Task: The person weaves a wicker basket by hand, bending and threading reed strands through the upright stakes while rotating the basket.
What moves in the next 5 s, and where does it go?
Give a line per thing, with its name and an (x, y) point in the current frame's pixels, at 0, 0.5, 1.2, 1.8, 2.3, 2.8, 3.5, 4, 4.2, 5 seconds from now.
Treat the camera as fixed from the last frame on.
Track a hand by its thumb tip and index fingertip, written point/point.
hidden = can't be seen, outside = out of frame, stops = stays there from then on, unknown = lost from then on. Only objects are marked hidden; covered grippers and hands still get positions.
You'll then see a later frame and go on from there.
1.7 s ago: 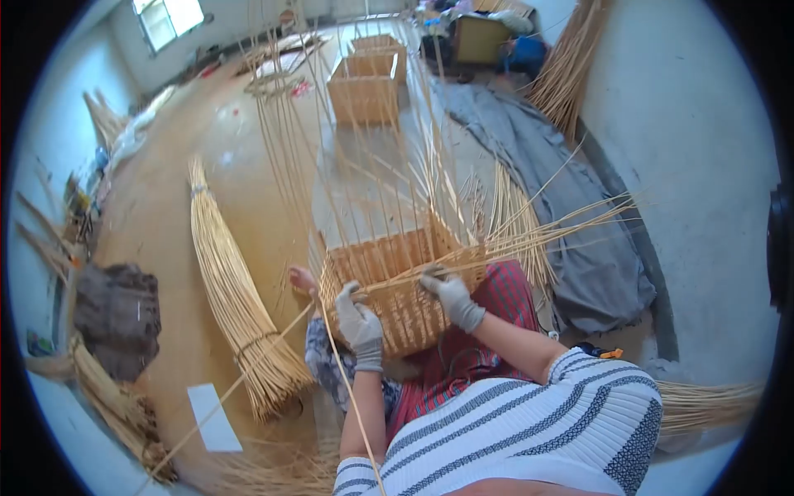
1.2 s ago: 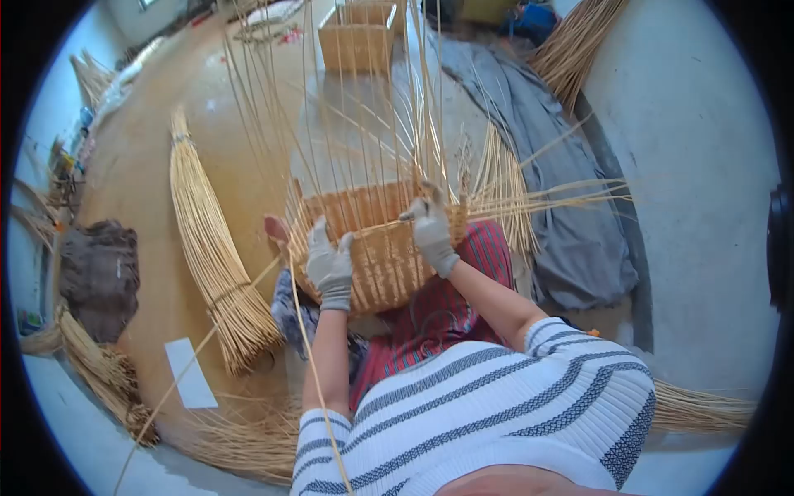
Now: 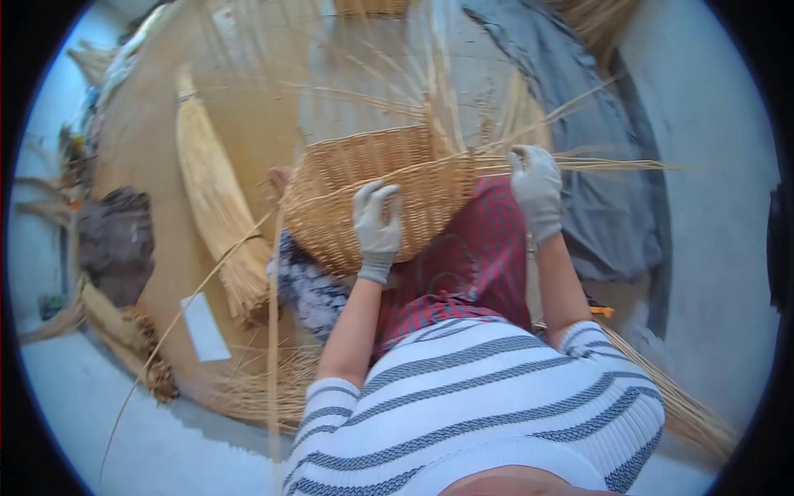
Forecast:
unfinished wicker basket with upright stakes: (372, 198) (377, 196) (363, 208) (364, 201) (374, 202) (348, 198) (350, 213) (355, 205) (356, 208) (365, 202)
left hand: (402, 201)/(390, 185) (294, 239)/(281, 230) (324, 224)/(313, 192) (402, 196)/(398, 158) (410, 193)/(415, 166) (266, 249)/(240, 221) (296, 198)/(289, 197) (297, 200)/(288, 201) (300, 212)/(280, 200) (383, 202)/(389, 166)
right hand: (505, 153)/(508, 143) (264, 297)/(243, 303) (344, 133)/(350, 103) (452, 147)/(459, 132) (488, 175)/(485, 164) (267, 279)/(249, 277) (279, 150)/(251, 123) (375, 173)/(377, 158) (403, 166)/(402, 162) (422, 118)/(421, 102)

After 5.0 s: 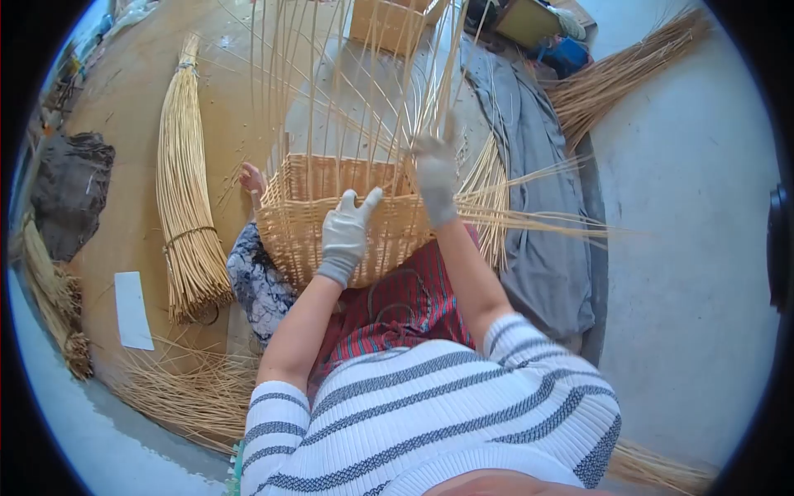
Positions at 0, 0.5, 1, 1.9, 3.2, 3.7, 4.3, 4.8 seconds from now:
left hand: (360, 224)/(375, 192) (413, 213)/(434, 192) (405, 198)/(403, 183) (384, 218)/(387, 199) (366, 191)/(368, 168) (366, 191)/(374, 172) (327, 257)/(330, 240) (213, 370)/(221, 363)
right hand: (420, 156)/(423, 142) (501, 176)/(507, 163) (417, 197)/(439, 162) (480, 222)/(487, 213) (374, 159)/(374, 156) (400, 142)/(395, 140) (365, 218)/(349, 216) (274, 363)/(267, 361)

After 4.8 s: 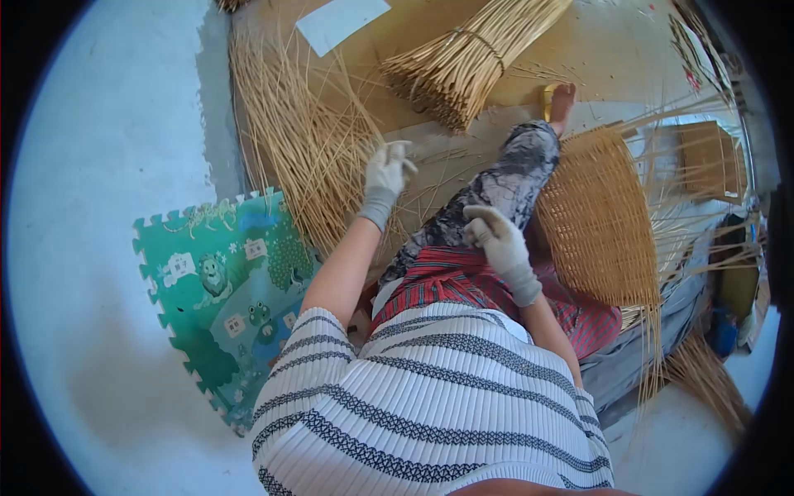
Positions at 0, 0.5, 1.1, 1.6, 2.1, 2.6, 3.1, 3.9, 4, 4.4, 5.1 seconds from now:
single thin reed strand: hidden hidden hidden hidden hidden hidden hidden (580, 222) (597, 262) (592, 275) (595, 280)
left hand: (400, 144)/(410, 150) (329, 220)/(318, 211) (325, 217)/(315, 209) (341, 193)/(338, 188) (347, 202)/(342, 205) (344, 203)/(342, 204) (340, 197)/(338, 198) (545, 200)/(571, 201) (558, 225)/(580, 232) (555, 248)/(561, 245) (557, 246)/(560, 242)
right hand: (476, 222)/(469, 211) (476, 204)/(472, 200) (476, 203)/(471, 198) (475, 202)/(471, 197) (476, 206)/(471, 199) (476, 205)/(472, 199) (476, 206)/(471, 201) (572, 243)/(585, 221) (600, 268)/(613, 251) (612, 297)/(615, 292) (623, 310)/(624, 308)

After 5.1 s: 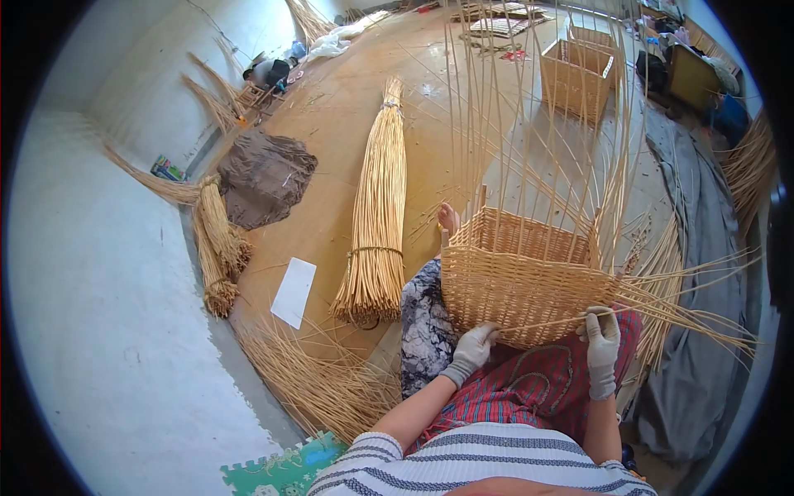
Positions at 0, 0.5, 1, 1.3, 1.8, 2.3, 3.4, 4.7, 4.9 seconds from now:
unfinished wicker basket with upright stakes: (524, 275) (518, 281) (527, 282) (523, 279) (533, 281) (531, 271) (514, 270) (525, 251) (524, 267)
single thin reed strand: (546, 324) (658, 314) (636, 294) (626, 268) hidden hidden hidden hidden hidden
left hand: (497, 335)/(499, 329) (496, 334)/(499, 332) (586, 272)/(592, 264) (600, 263)/(595, 268) (619, 274)/(625, 245) (619, 277)/(615, 257) (597, 263)/(595, 254) (470, 268)/(441, 249) (467, 288)/(439, 267)
right hand: (590, 313)/(590, 310) (674, 297)/(675, 294) (655, 284)/(651, 288) (656, 247)/(661, 243) (682, 266)/(677, 259) (587, 277)/(609, 247) (599, 304)/(614, 295) (586, 249)/(600, 244) (591, 284)/(608, 277)

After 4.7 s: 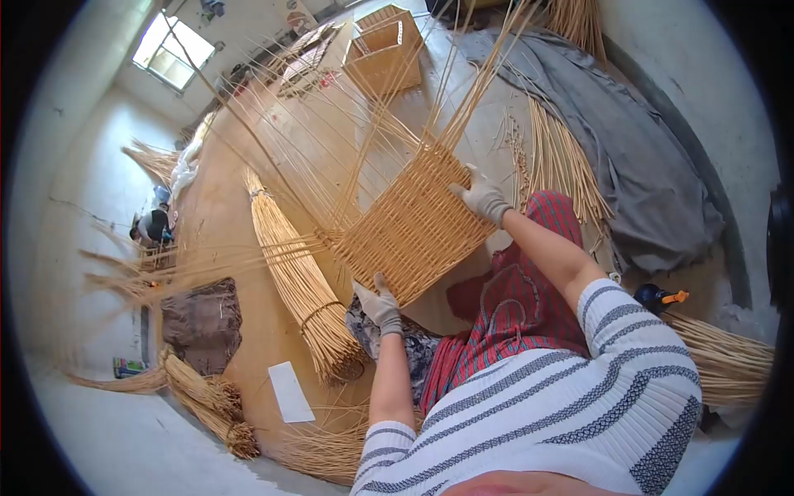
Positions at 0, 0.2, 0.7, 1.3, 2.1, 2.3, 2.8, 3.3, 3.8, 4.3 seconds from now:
unfinished wicker basket with upright stakes: (416, 226) (422, 237) (421, 240) (415, 246) (406, 232) (405, 232) (406, 235) (412, 235) (425, 241) (423, 242)
left hand: (378, 272)/(350, 275) (386, 288)/(357, 289) (383, 287)/(358, 291) (307, 232)/(317, 222) (300, 224)/(317, 213) (303, 227)/(317, 218) (303, 231)/(315, 220) (368, 264)/(344, 270) (357, 273)/(339, 274) (357, 272)/(342, 265)
right hand: (454, 185)/(465, 171) (475, 206)/(488, 190) (459, 187)/(443, 153) (432, 178)/(448, 163) (412, 163)/(426, 151) (414, 164)/(428, 152) (416, 165)/(431, 158) (425, 168)/(440, 158) (459, 189)/(465, 170) (341, 254)/(322, 235)

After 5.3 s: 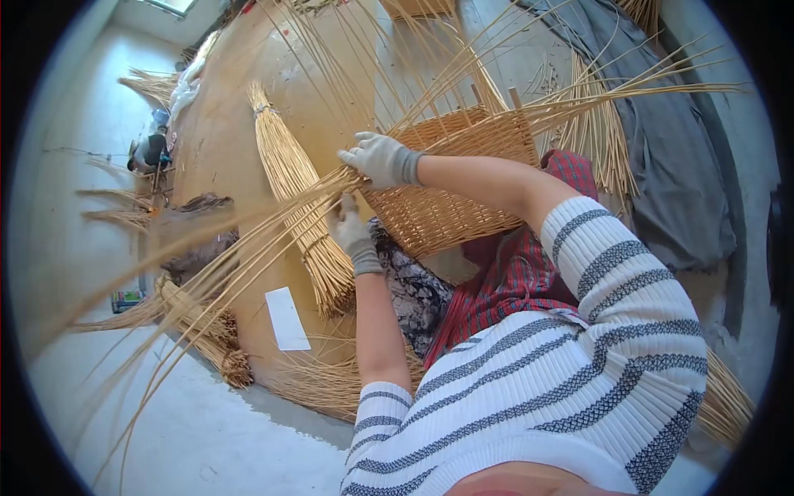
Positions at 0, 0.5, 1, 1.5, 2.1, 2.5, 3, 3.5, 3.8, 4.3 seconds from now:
unfinished wicker basket with upright stakes: (449, 182) (448, 170) (435, 175) (422, 176) (423, 175) (412, 179) (425, 167) (443, 167) (457, 178) (451, 178)
left hand: (351, 196)/(343, 190) (366, 177)/(354, 171) (381, 164)/(365, 158) (374, 149)/(358, 145) (375, 149)/(363, 145) (374, 148)/(359, 146) (372, 145)/(357, 143) (370, 156)/(347, 152) (377, 188)/(352, 179) (376, 195)/(350, 164)
right hand: (367, 181)/(351, 158) (400, 196)/(376, 187) (329, 176)/(321, 169) (318, 154)/(342, 157) (321, 146)/(343, 158) (303, 149)/(308, 141) (364, 128)/(365, 130) (420, 124)/(415, 127) (430, 148)/(424, 150) (436, 164)/(429, 170)

